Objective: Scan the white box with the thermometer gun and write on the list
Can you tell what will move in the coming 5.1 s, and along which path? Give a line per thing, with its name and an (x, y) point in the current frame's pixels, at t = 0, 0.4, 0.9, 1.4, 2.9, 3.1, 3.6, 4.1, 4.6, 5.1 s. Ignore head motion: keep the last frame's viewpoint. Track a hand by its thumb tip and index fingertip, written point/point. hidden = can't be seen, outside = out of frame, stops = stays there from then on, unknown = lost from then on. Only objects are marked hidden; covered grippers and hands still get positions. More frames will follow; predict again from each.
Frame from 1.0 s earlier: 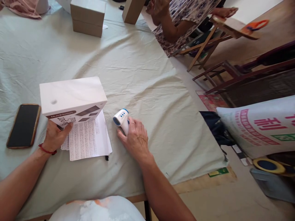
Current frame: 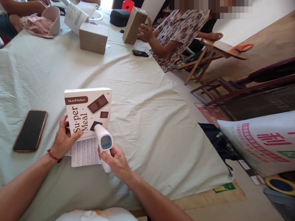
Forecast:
white Super Meal box: (88, 113) (88, 113) (88, 113) (78, 106) hidden (83, 109) stops
white and blue thermometer gun: (104, 144) (104, 144) (104, 146) (113, 148) (126, 133) stops
black pen: (109, 165) (109, 165) (109, 165) (109, 165) (109, 165) (109, 165) (112, 140) (116, 154) (123, 149) (120, 149)
left hand: (83, 131)/(71, 115) (83, 130)/(76, 118) (85, 133)/(77, 121) (78, 127)/(67, 118) unknown
right hand: (100, 153)/(100, 153) (100, 153)/(100, 153) (99, 154)/(100, 153) (107, 151)/(106, 150) (115, 140)/(116, 134) (106, 145)/(109, 138) (113, 143)/(109, 134) (113, 146)/(115, 138) (107, 145)/(105, 143) (106, 144)/(104, 146)

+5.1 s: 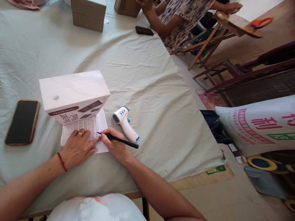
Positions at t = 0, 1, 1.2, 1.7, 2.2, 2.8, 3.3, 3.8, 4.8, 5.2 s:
black pen: (118, 139) (118, 140) (118, 140) (119, 141) (121, 139) (121, 139) (121, 139) (120, 142) (114, 145) (111, 146)
left hand: (95, 147)/(98, 138) (95, 147)/(98, 137) (95, 147)/(98, 137) (95, 147)/(98, 137) (93, 148)/(98, 139) (87, 149)/(98, 139) (89, 149)/(98, 140) (93, 148)/(99, 140) stops
right hand: (103, 134)/(101, 137) (104, 134)/(102, 138) (104, 134)/(103, 138) (105, 134)/(104, 138) (107, 132)/(105, 135) (106, 133)/(104, 135) (105, 134)/(104, 134) (106, 132)/(103, 130) (103, 134)/(97, 131) (101, 134)/(95, 133)

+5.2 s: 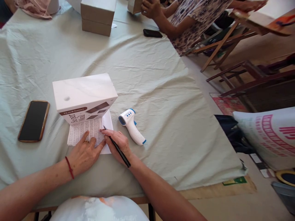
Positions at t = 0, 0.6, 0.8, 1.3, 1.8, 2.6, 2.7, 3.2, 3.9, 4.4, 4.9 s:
white and blue thermometer gun: (131, 125) (131, 125) (131, 125) (131, 125) (131, 125) (128, 121) (128, 121) (115, 135) (106, 135) (107, 135) (107, 141)
black pen: (117, 147) (130, 140) (129, 139) (127, 140) (131, 141) (108, 144) stops
left hand: (98, 148)/(105, 140) (100, 147)/(106, 139) (101, 148)/(105, 138) (100, 148)/(106, 139) (101, 148)/(105, 139) (76, 118)/(72, 110) (77, 118)/(72, 112) (78, 116)/(68, 105) (80, 119)/(73, 108) (85, 124)/(75, 109) (86, 124)/(78, 111)
right hand: (107, 135)/(101, 133) (112, 134)/(110, 134) (112, 135)/(110, 136) (111, 135)/(109, 137) (113, 133)/(111, 135) (125, 128)/(132, 116) (126, 127)/(132, 118) (112, 143)/(109, 142) (104, 141)/(102, 142) (105, 142)/(102, 142) (102, 149)/(102, 143)

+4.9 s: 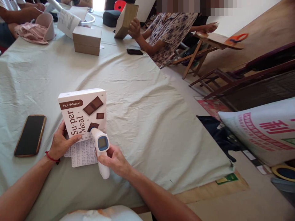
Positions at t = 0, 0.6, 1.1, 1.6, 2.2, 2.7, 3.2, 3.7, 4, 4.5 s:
white Super Meal box: (83, 115) (69, 106) (74, 107) stops
white and blue thermometer gun: (101, 150) (115, 147) (116, 131) (118, 133) stops
black pen: (102, 152) (102, 152) (102, 152) (102, 152) (109, 148) (122, 147) (118, 149) stops
left hand: (82, 134)/(74, 123) (74, 128)/(62, 119) (76, 127)/(64, 117) (74, 132)/(44, 119) (95, 155)/(102, 152) stops
right hand: (98, 158)/(98, 152) (109, 154)/(111, 152) (115, 137)/(117, 129) (101, 148)/(102, 143) (109, 151)/(110, 140) (105, 145)/(104, 144) (104, 145)/(102, 147) stops

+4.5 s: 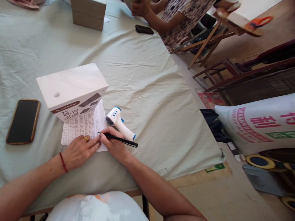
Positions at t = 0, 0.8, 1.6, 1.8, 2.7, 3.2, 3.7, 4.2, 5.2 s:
white Super Meal box: (73, 92) (73, 92) (73, 92) (73, 92) (73, 92) (73, 92) (73, 93) (79, 98) (79, 99)
white and blue thermometer gun: (119, 122) (119, 122) (119, 122) (119, 122) (119, 122) (119, 122) (116, 120) (118, 130) (101, 130)
black pen: (118, 139) (119, 139) (119, 139) (119, 139) (123, 141) (110, 147) (102, 131) stops
left hand: (93, 146)/(100, 143) (93, 146)/(99, 143) (93, 145)/(99, 142) (93, 145)/(100, 143) (93, 144)/(99, 143) (74, 132)/(54, 126) (74, 117)/(57, 100) (74, 118)/(62, 104) (74, 119)/(66, 107)
right hand: (103, 134)/(101, 137) (104, 134)/(103, 137) (105, 134)/(103, 137) (105, 134)/(104, 138) (107, 133)/(105, 136) (110, 135)/(100, 125) (116, 128)/(118, 115) (116, 133)/(111, 135) (100, 136)/(98, 136)

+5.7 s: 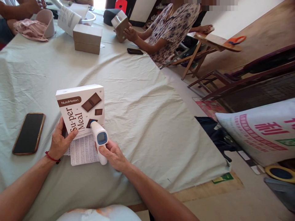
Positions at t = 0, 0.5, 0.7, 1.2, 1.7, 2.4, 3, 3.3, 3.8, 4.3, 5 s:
white Super Meal box: (81, 112) (79, 109) (75, 106) (73, 106) (73, 106) (74, 109) stops
white and blue thermometer gun: (100, 140) (110, 148) (117, 146) (119, 145) (117, 132) stops
black pen: (102, 141) (102, 141) (102, 141) (102, 141) (102, 141) (105, 141) (116, 146) (122, 150) (118, 149) stops
left hand: (77, 130)/(69, 118) (76, 129)/(67, 118) (75, 127)/(66, 117) (75, 128)/(65, 118) (74, 126)/(60, 115) (71, 126)/(59, 116) (90, 150)/(92, 148) (95, 153)/(100, 147) stops
right hand: (98, 147)/(98, 146) (104, 149)/(103, 149) (109, 147)/(107, 148) (111, 148)/(110, 151) (113, 139)/(114, 133) (107, 145)/(102, 139) unknown

